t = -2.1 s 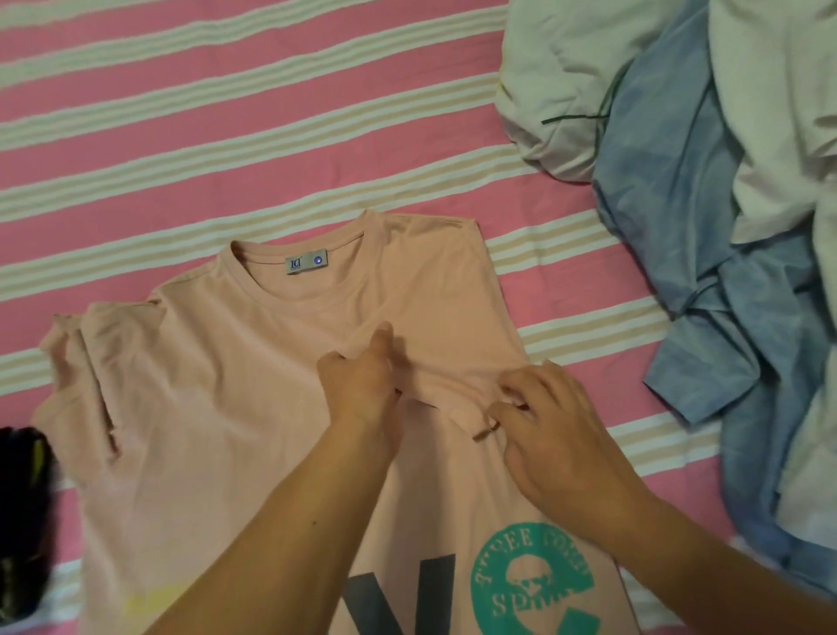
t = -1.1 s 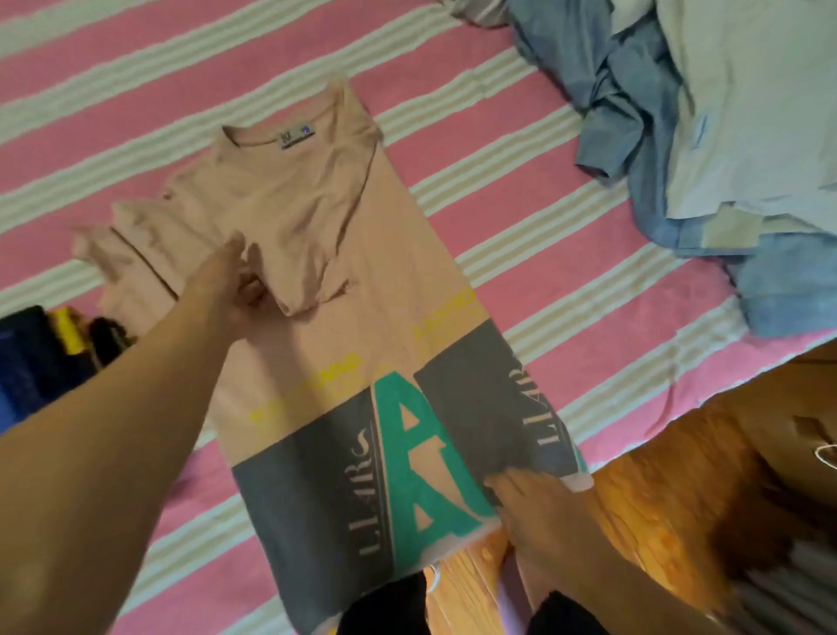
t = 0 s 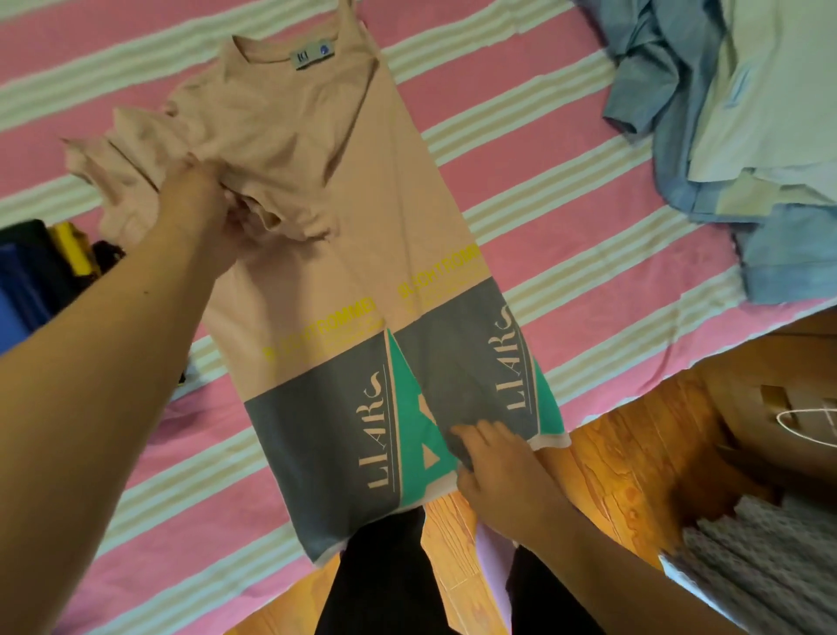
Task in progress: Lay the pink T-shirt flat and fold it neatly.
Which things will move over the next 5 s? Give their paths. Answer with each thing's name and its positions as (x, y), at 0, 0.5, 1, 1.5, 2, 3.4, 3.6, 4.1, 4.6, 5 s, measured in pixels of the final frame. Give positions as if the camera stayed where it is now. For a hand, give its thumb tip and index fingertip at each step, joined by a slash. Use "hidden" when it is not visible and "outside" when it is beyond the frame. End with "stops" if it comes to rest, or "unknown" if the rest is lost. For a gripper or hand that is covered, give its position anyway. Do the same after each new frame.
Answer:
pink printed T-shirt: (360, 288) (346, 269) (345, 246) (338, 244) (352, 237) (362, 242) (362, 250) (334, 260) (378, 234) (375, 281)
left hand: (233, 170)/(238, 158) (224, 155)/(233, 164) (192, 173)/(222, 184) (233, 187)/(233, 192) (296, 97)/(284, 65) (331, 147)/(320, 113) (338, 142)/(312, 89) (146, 186)/(71, 176) (325, 237)/(288, 179) (360, 489)/(292, 453)
right hand: (452, 459)/(449, 430) (413, 72)/(380, 43) (349, 29)/(363, 27) (301, 124)/(294, 83) (390, 115)/(392, 132) (365, 139)/(342, 107) (364, 93)/(355, 57) (324, 159)/(316, 119) (363, 91)/(351, 120) (341, 143)/(351, 152)

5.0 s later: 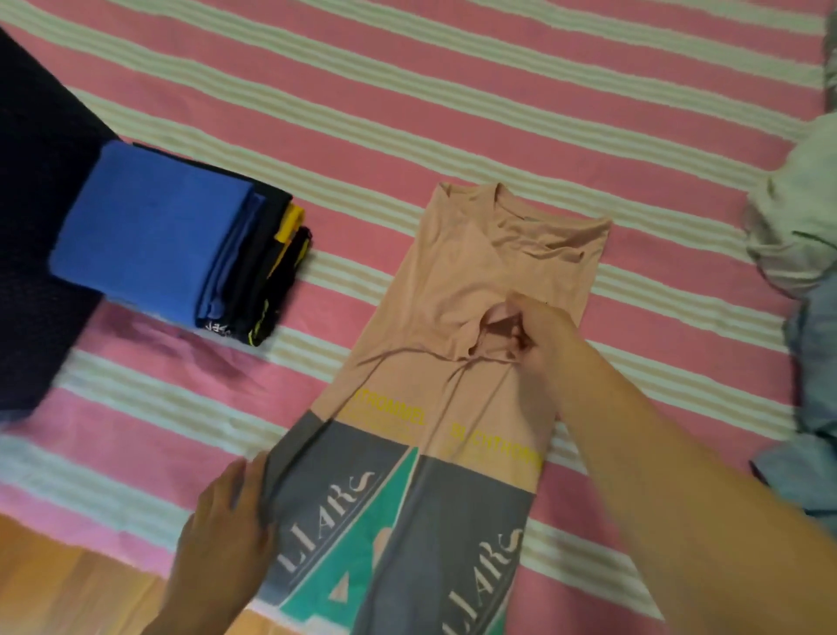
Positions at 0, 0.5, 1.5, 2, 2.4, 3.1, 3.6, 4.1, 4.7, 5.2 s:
pink printed T-shirt: (438, 406) (386, 407) (404, 385) (444, 362) (428, 359) (407, 352) (433, 407) (412, 437) (478, 429) (488, 447)
left hand: (269, 552)/(259, 466) (256, 532)/(239, 461) (327, 285)/(339, 269) (386, 277)/(377, 263) (315, 311)/(311, 322) (319, 291)/(303, 279) (335, 467)/(325, 418) (205, 579)/(194, 594) outside outside
right hand: (505, 296)/(507, 307) (370, 167)/(369, 191) (424, 257)/(411, 234) (381, 222)/(388, 218) (394, 213)/(397, 209) (356, 183)/(355, 180) (524, 300)/(523, 312) (502, 269)/(511, 265) (607, 335)/(622, 270) (635, 318)/(618, 296)

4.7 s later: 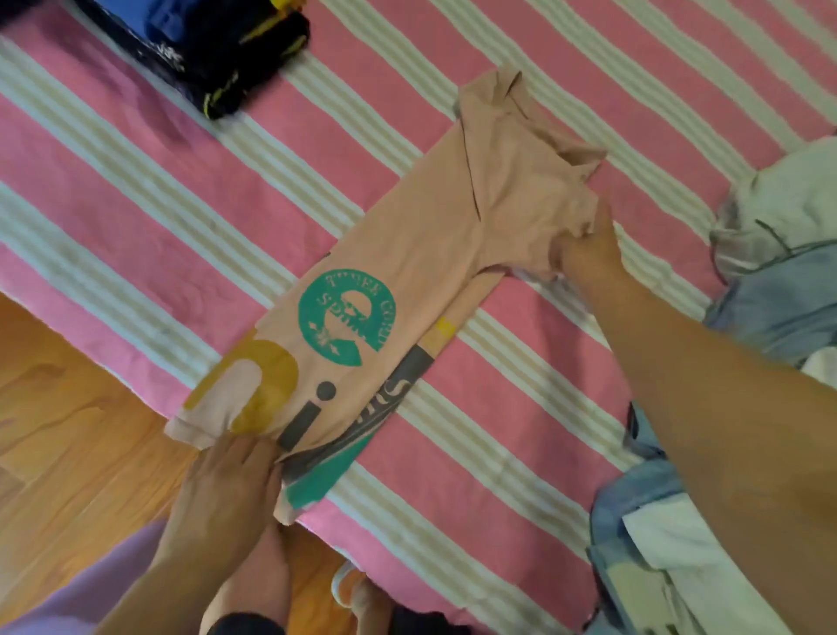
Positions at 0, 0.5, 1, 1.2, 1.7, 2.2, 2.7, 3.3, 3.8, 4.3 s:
pink printed T-shirt: (405, 281) (408, 285) (420, 283) (430, 286) (459, 251) (481, 233) (482, 228) (490, 218) (502, 248) (458, 234)
left hand: (276, 461)/(268, 469) (277, 514)/(273, 516) (326, 531)/(315, 505) (373, 364)/(371, 359) (503, 143)/(539, 113) (539, 123)/(531, 118) (545, 101)/(544, 101) (523, 150)/(537, 117) (547, 186)/(560, 155) (533, 262)/(540, 230)
right hand: (557, 247)/(596, 196) (589, 231)/(583, 202) (559, 289)/(556, 267) (603, 236)/(603, 220) (608, 231)/(613, 242) (610, 256)/(630, 256) (577, 138)/(582, 149) (597, 171)/(602, 186) (589, 246)/(597, 253) (614, 239)/(614, 250)

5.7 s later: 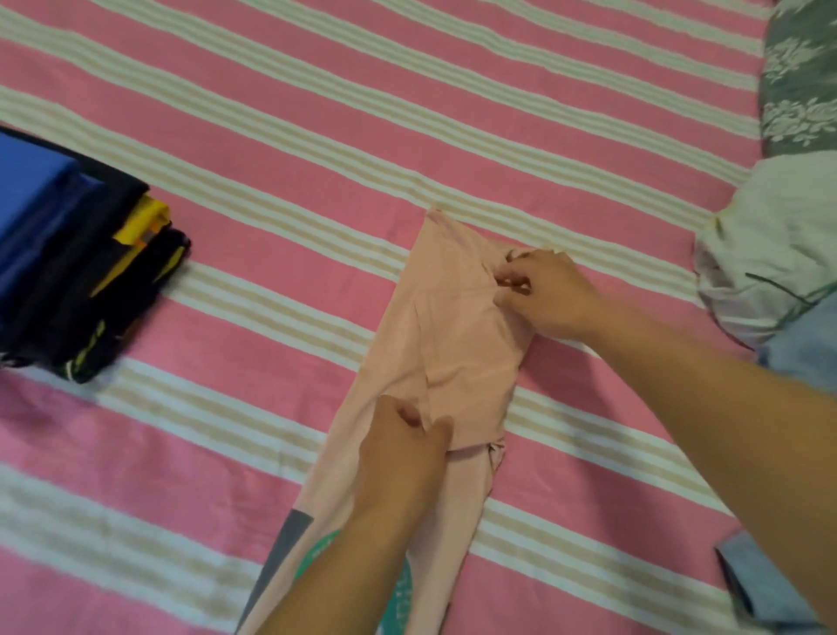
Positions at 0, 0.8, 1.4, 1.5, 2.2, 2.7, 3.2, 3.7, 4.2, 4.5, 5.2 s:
pink printed T-shirt: (438, 465) (423, 438) (421, 423) (425, 417) (378, 533) (371, 562) (359, 590) (342, 622) (357, 591) (354, 601) (346, 626)
left hand: (438, 415)/(419, 415) (431, 287)/(414, 286) (433, 247)/(410, 247) (447, 239)/(430, 250) (318, 429)/(361, 421) (428, 405)/(452, 355) outside outside outside outside outside/(263, 622)
right hand: (498, 296)/(496, 291) (544, 276)/(563, 265) (520, 279)/(544, 265) (512, 277)/(532, 269) (499, 523)/(483, 472) (443, 411)/(467, 364) outside outside outside outside outside

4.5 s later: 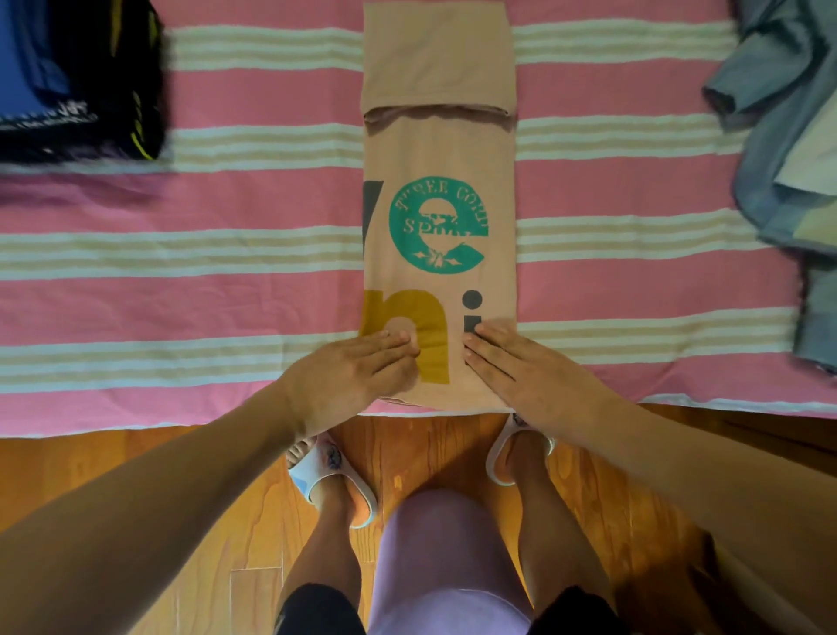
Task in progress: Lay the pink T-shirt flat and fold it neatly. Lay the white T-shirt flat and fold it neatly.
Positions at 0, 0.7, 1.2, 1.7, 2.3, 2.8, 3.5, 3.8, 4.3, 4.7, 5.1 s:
pink printed T-shirt: (439, 209) (441, 224) (444, 220) (443, 225) (441, 246) (442, 244) (228, 246) outside outside (14, 24) outside
left hand: (390, 371)/(410, 354) (400, 239)/(384, 249) (393, 289)/(374, 260) (413, 331)/(418, 333) (361, 191)/(335, 163) (407, 205)/(368, 164) (67, 209)/(131, 191) outside outside outside outside
right hand: (510, 383)/(472, 345) (502, 246)/(514, 239) (514, 272)/(529, 239) (504, 358)/(481, 314) (494, 158)/(501, 139) (472, 210)/(492, 154) (172, 166)/(203, 196) outside outside outside (502, 62)/(499, 8)

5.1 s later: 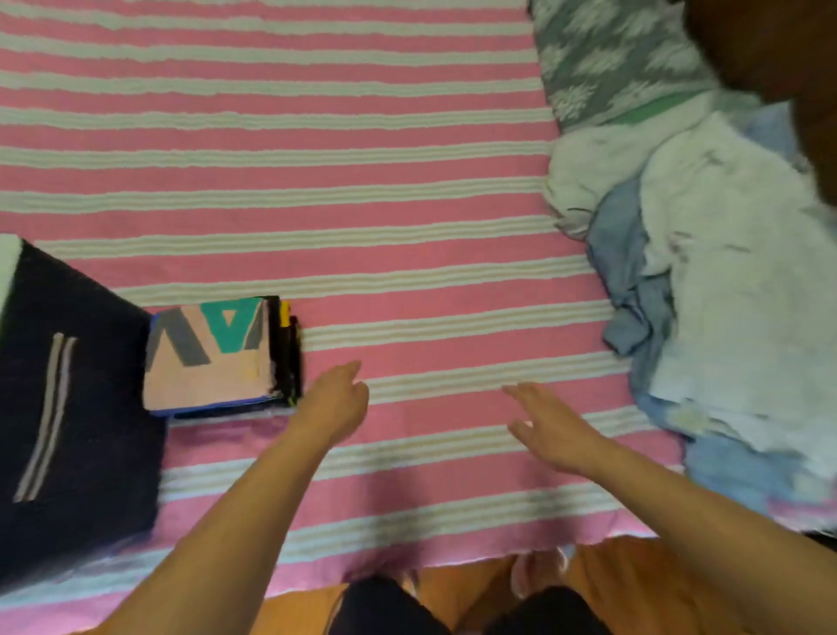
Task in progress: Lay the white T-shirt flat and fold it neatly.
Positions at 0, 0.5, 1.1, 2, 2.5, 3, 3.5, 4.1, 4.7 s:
white T-shirt with small chest print: (745, 281) (745, 281) (799, 287) (749, 314) (616, 194) (518, 387) (553, 441) (506, 391) (507, 470)
left hand: (356, 384)/(354, 362) (716, 415)/(717, 410) (822, 430)/(825, 419) outside unknown
right hand: (511, 421)/(503, 385) outside/(820, 449) outside outside outside (780, 490)/(764, 493) (569, 596)/(550, 574) (766, 462)/(754, 435) (742, 564)/(739, 553)

